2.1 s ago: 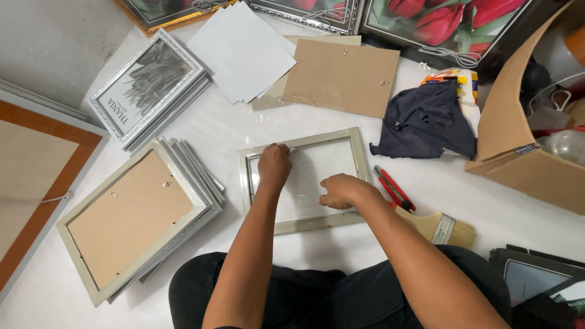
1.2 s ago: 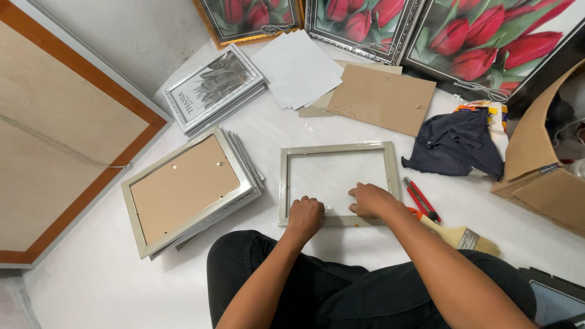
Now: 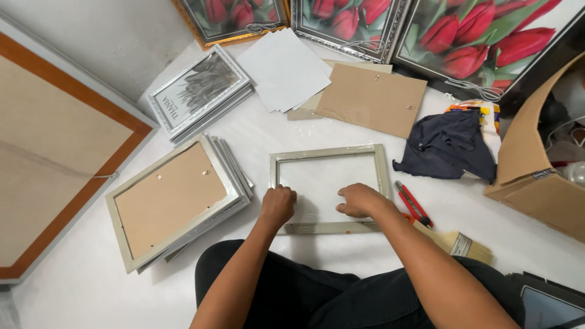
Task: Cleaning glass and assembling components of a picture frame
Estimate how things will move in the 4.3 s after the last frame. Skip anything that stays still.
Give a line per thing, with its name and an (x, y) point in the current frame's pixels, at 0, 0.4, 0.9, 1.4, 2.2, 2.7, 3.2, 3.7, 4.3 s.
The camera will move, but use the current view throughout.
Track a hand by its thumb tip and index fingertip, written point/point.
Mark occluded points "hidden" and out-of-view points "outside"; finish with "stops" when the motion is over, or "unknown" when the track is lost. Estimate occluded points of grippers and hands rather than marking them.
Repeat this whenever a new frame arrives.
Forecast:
left hand: (286, 200)/(292, 202) (289, 221)/(288, 218) (285, 168)/(286, 169) (339, 165)/(337, 169) (290, 186)/(291, 188) (373, 202)/(372, 201) (304, 207)/(301, 208) (348, 196)/(344, 194) (398, 245)/(397, 232)
right hand: (342, 206)/(342, 194) (346, 209)/(345, 195) (339, 204)/(339, 193) (352, 166)/(354, 171) (362, 157)/(369, 152) (367, 149)/(372, 143) (364, 150)/(369, 144) (348, 152)/(350, 144) (349, 150)/(354, 145)

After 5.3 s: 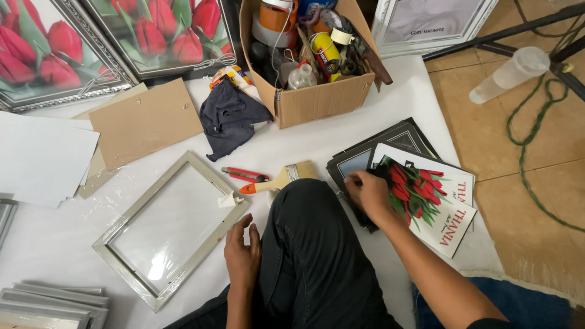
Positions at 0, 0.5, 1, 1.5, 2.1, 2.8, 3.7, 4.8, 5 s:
dark-bordered print with white back: (358, 169) (358, 169) (362, 172) (355, 175) (334, 167) (294, 227) (171, 220) (174, 236) (167, 239)
left hand: (254, 228)/(250, 217) (247, 234)/(238, 221) (240, 232)/(230, 222) (238, 235)/(227, 223) (252, 238)/(249, 233) (213, 278)/(213, 240) (112, 262)/(119, 261) (127, 274)/(108, 271) (146, 275)/(109, 258)
right hand: (347, 182)/(352, 176) (340, 170)/(336, 157) (343, 167)/(337, 154) (349, 145)/(344, 143) (328, 130)/(325, 120) (200, 188)/(190, 182) (185, 165)/(193, 164) (202, 210)/(188, 193) (208, 231)/(183, 206)

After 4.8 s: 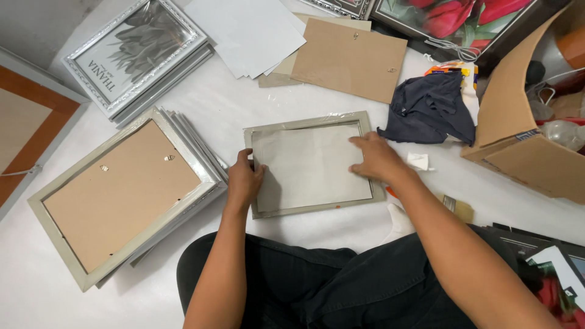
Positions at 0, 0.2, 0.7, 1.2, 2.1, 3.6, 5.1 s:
dark-bordered print with white back: (313, 168) (308, 166) (310, 166) (308, 167) (317, 184) (320, 153) (313, 164)
left hand: (263, 167)/(250, 152) (277, 181)/(263, 145) (280, 200)/(267, 160) (284, 187)/(265, 164) (267, 168)/(270, 165) (324, 209)/(311, 157) (278, 183)/(267, 153)
right hand: (354, 168)/(351, 142) (341, 188)/(336, 149) (343, 190)/(337, 147) (340, 185)/(337, 147) (326, 174)/(322, 138) (352, 176)/(342, 181) (351, 183)/(345, 151)

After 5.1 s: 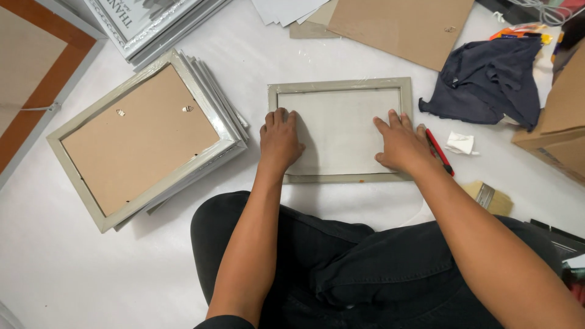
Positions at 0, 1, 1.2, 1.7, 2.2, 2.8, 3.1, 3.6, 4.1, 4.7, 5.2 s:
clear plastic sheet: (342, 42) (342, 42) (342, 42) (342, 42) (342, 42) (342, 42) (349, 61) (348, 121) (341, 140) stops
left hand: (300, 148)/(291, 115) (322, 168)/(302, 119) (309, 183)/(296, 148) (283, 170)/(287, 162) (290, 153)/(292, 151) (304, 69)/(274, 54) (295, 64)/(292, 60) (299, 153)/(303, 146) (295, 163)/(299, 162) stops
right hand: (380, 157)/(378, 121) (378, 157)/(376, 121) (376, 157)/(374, 121) (376, 159)/(374, 121) (374, 154)/(374, 118) (365, 152)/(366, 126) (364, 144)/(370, 122) (385, 127)/(411, 81) (377, 135)/(374, 132) (365, 148)/(357, 136) (377, 138)/(370, 142)

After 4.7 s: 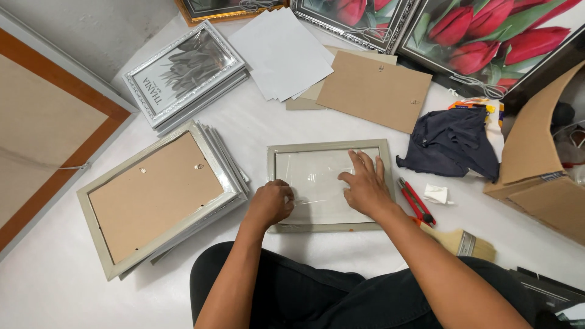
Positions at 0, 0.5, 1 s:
right hand: (349, 191)/(343, 180) (362, 182)/(356, 186) (378, 194)/(372, 202)

